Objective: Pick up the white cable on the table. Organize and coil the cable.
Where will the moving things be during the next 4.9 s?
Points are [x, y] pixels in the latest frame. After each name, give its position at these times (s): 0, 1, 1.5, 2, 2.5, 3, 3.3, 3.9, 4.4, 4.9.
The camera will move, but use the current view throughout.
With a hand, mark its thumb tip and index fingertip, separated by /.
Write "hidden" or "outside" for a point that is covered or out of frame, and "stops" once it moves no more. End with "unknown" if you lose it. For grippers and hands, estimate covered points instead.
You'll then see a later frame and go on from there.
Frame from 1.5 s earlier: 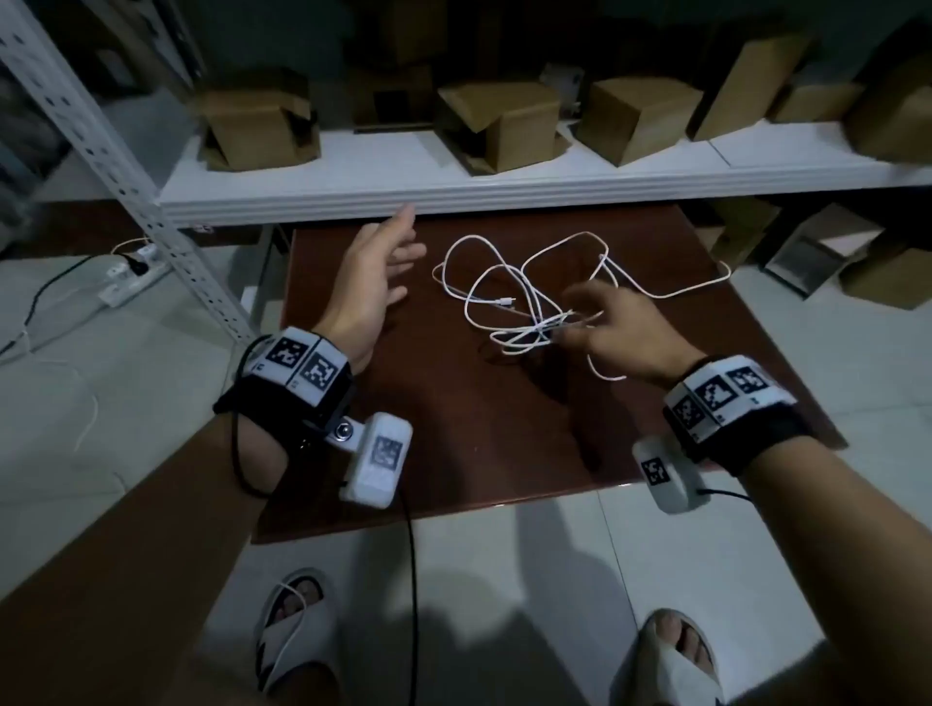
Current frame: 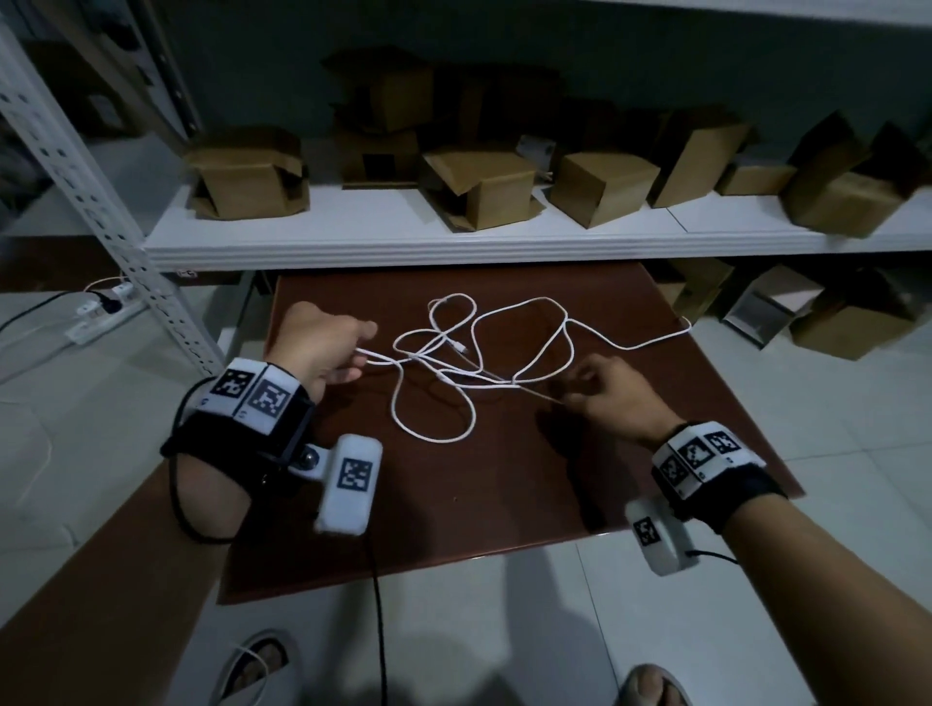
white cable: [473, 364] [471, 365] [510, 367] [518, 349] [493, 327] [503, 355] [501, 345] [475, 343] [484, 348] [473, 359]
left hand: [373, 328]/[367, 335] [398, 325]/[372, 349] [463, 317]/[425, 313] [464, 299]/[476, 336] [485, 310]/[511, 342] [463, 372]/[481, 367] [440, 321]/[464, 313] [448, 279]/[478, 261] [435, 272]/[478, 270] [428, 270]/[468, 275]
right hand: [564, 404]/[571, 384] [626, 340]/[634, 335] [643, 287]/[637, 287] [640, 268]/[628, 251] [587, 277]/[580, 259] [641, 294]/[650, 296] [637, 314]/[634, 301] [533, 324]/[507, 343] [575, 322]/[570, 317] [560, 309]/[540, 283]

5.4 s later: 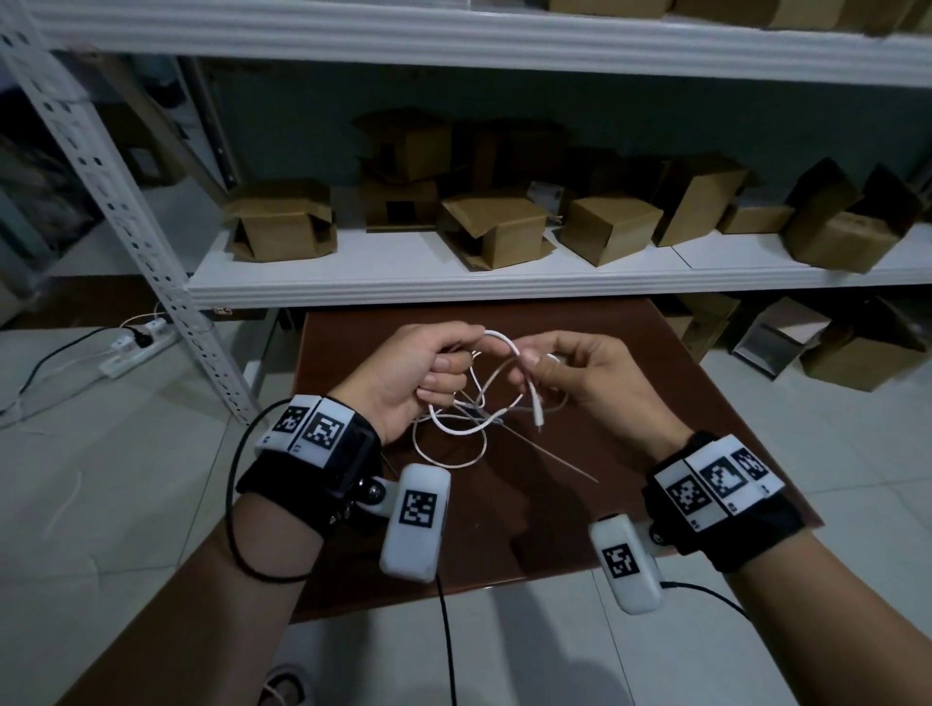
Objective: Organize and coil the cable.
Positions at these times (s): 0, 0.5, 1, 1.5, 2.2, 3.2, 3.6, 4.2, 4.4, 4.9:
white cable: [484, 396] [503, 376] [494, 373] [498, 368] [497, 355] [478, 359] [484, 363] [498, 385] [500, 388] [510, 372]
left hand: [480, 332]/[505, 352] [485, 308]/[508, 335] [477, 358]/[489, 357] [467, 317]/[479, 311] [477, 322]/[486, 312] [424, 305]/[428, 291] [445, 306]/[445, 297] [465, 324]/[462, 316] [461, 315]/[464, 318] [459, 287]/[507, 317]
right hand: [527, 359]/[513, 351] [548, 336]/[545, 324] [536, 344]/[538, 337] [532, 357]/[541, 349] [513, 360]/[532, 349] [539, 346]/[535, 325] [569, 311]/[579, 280] [535, 329]/[527, 306] [540, 337]/[529, 346] [543, 336]/[533, 341]

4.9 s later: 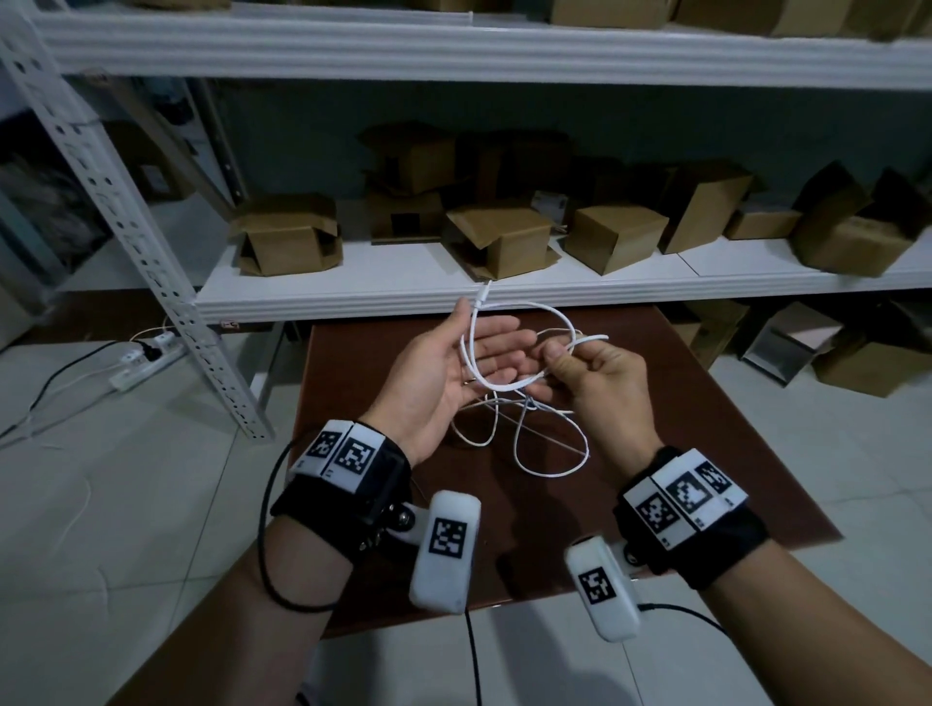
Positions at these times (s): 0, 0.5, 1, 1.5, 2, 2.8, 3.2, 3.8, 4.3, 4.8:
white cable: [517, 387] [509, 379] [496, 379] [504, 413] [505, 404] [490, 424] [486, 423] [494, 418] stops
left hand: [464, 302]/[512, 331] [446, 293]/[456, 321] [422, 287]/[431, 316] [475, 327]/[477, 364] [478, 321]/[479, 365] [493, 375]/[486, 397] [494, 367]/[486, 399] [501, 342]/[475, 386] [511, 345]/[488, 376] [509, 341]/[488, 389]
right hand: [550, 350]/[539, 355] [590, 305]/[544, 321] [568, 376]/[589, 283] [518, 420]/[489, 365] [535, 337]/[557, 375] [494, 383]/[508, 430] [496, 366]/[508, 422] [516, 355]/[546, 401] [510, 382]/[519, 403] [510, 349]/[526, 390]

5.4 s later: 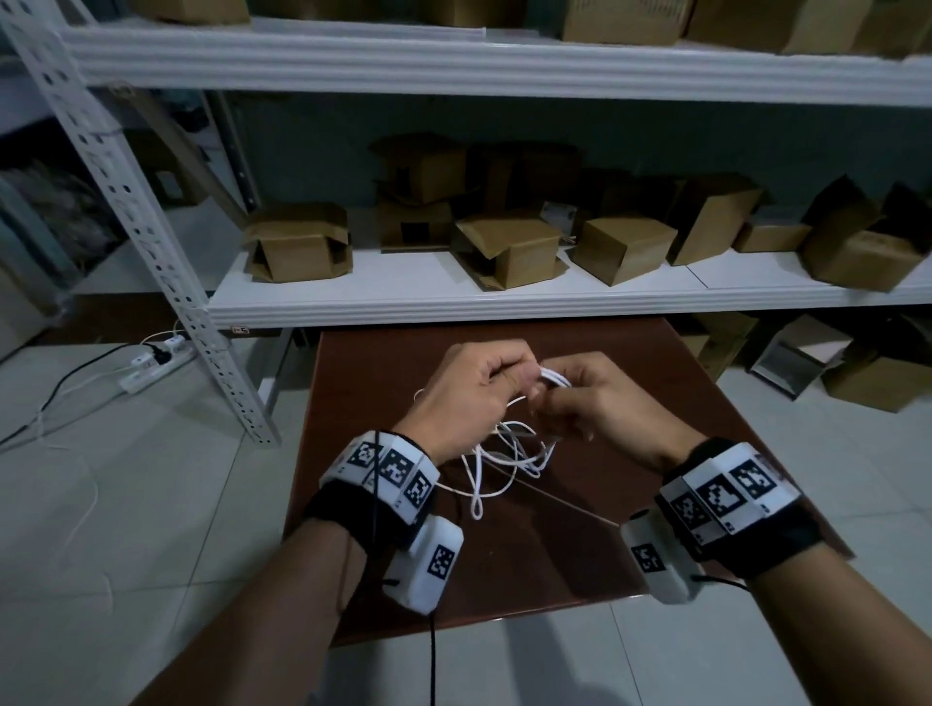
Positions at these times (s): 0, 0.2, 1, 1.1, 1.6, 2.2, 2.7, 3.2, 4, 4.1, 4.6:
white cable: [507, 443] [509, 443] [516, 411] [517, 417] [521, 438] [514, 423] [524, 439] [528, 427] [515, 444] [508, 439] [589, 359]
left hand: [533, 367]/[523, 394] [545, 364]/[536, 392] [516, 319]/[512, 358] [526, 322]/[518, 364] [550, 353]/[535, 388] [532, 328]/[520, 362] [562, 359]/[544, 386] [565, 367]/[549, 370] [423, 397]/[475, 391] [407, 389]/[449, 386] [536, 318]/[524, 295]
right hand: [537, 400]/[546, 416] [533, 391]/[558, 412] [572, 310]/[605, 363] [554, 324]/[591, 383] [560, 360]/[569, 392] [584, 329]/[610, 375] [560, 346]/[571, 395] [595, 293]/[607, 364] [712, 236]/[710, 307] [751, 227]/[757, 294] [674, 249]/[702, 308]

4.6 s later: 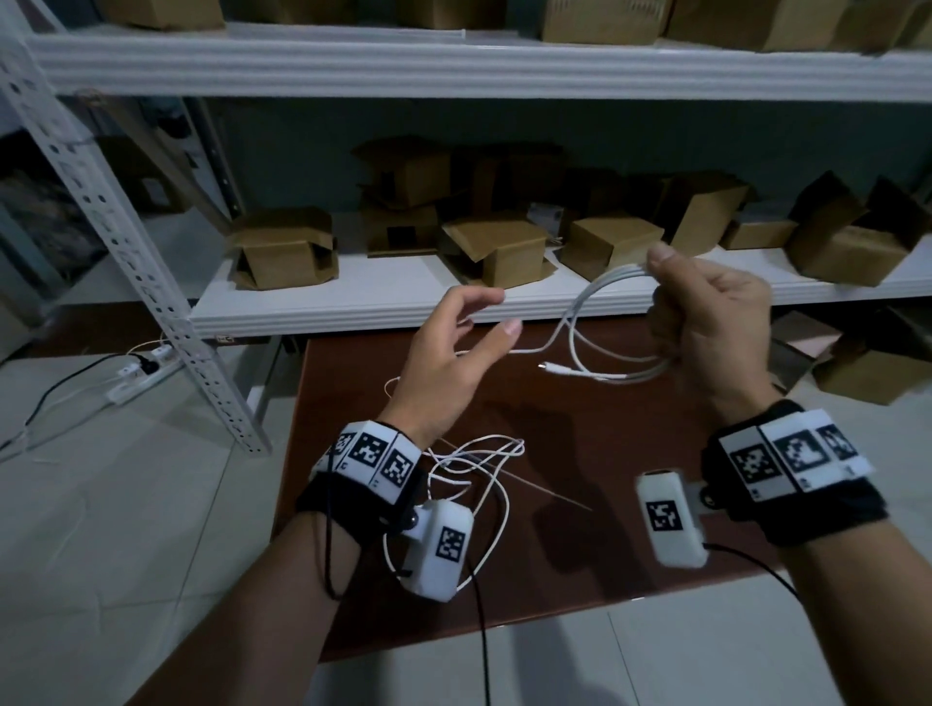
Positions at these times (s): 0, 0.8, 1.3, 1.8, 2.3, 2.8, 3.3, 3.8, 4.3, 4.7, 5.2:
white cable: [571, 364] [530, 386] [523, 401] [514, 408] [510, 440] [507, 462] [508, 462] [510, 424] [498, 444] [498, 471] [501, 450]
left hand: [517, 324]/[505, 300] [500, 313]/[536, 339] [466, 299]/[505, 332] [481, 301]/[468, 352] [521, 317]/[495, 392] [511, 331]/[517, 352] [510, 340]/[533, 346] [499, 311]/[501, 367] [519, 337]/[486, 392] [549, 368]/[511, 413] [540, 338]/[515, 388]
right hand: [653, 251]/[682, 311] [619, 276]/[643, 324] [600, 285]/[616, 331] [572, 303]/[575, 363] [523, 406]/[517, 376] [501, 382]/[504, 391] [498, 398]/[505, 417] [565, 306]/[571, 346] [537, 384]/[539, 380] [518, 419]/[540, 426] [533, 351]/[547, 383]

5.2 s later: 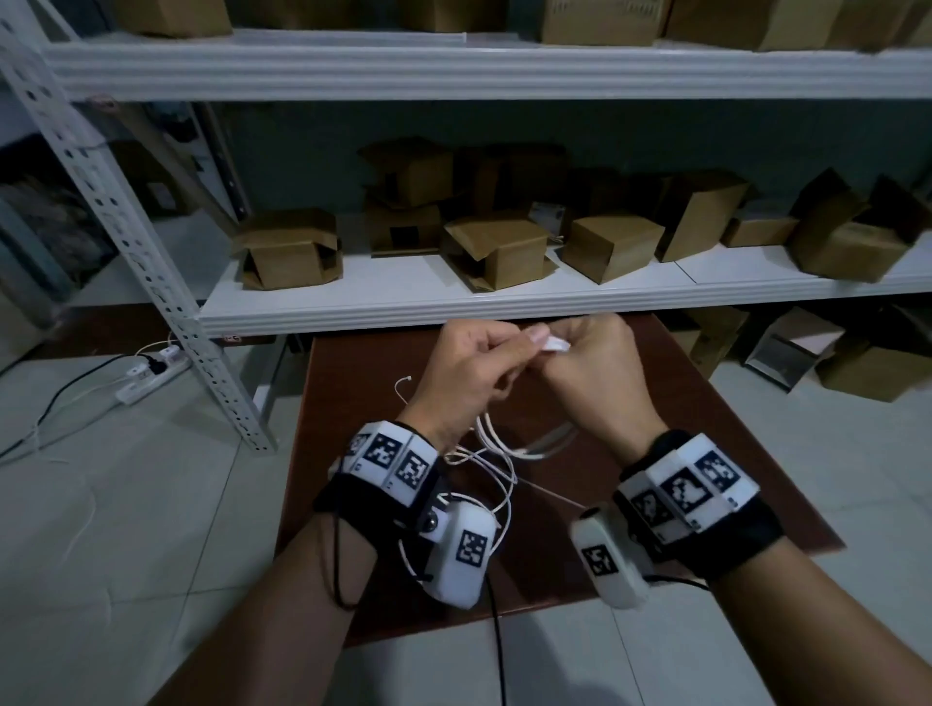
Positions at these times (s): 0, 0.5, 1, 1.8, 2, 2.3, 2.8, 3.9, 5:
white cable: [502, 441] [508, 401] [503, 412] [509, 397] [504, 394] [499, 409] [497, 445] [512, 452] [565, 378]
left hand: [540, 332]/[516, 380] [488, 304]/[462, 352] [492, 314]/[524, 329] [486, 292]/[487, 343] [473, 282]/[480, 340] [495, 316]/[464, 351] [541, 360]/[504, 394] [550, 355]/[525, 403] [539, 447]/[539, 396]
right hand: [533, 346]/[547, 376] [509, 354]/[513, 353] [528, 359]/[530, 367] [539, 336]/[549, 326] [535, 343]/[533, 320] [516, 366]/[532, 359] [518, 409]/[517, 413] [521, 395]/[519, 404] [607, 312]/[652, 308]

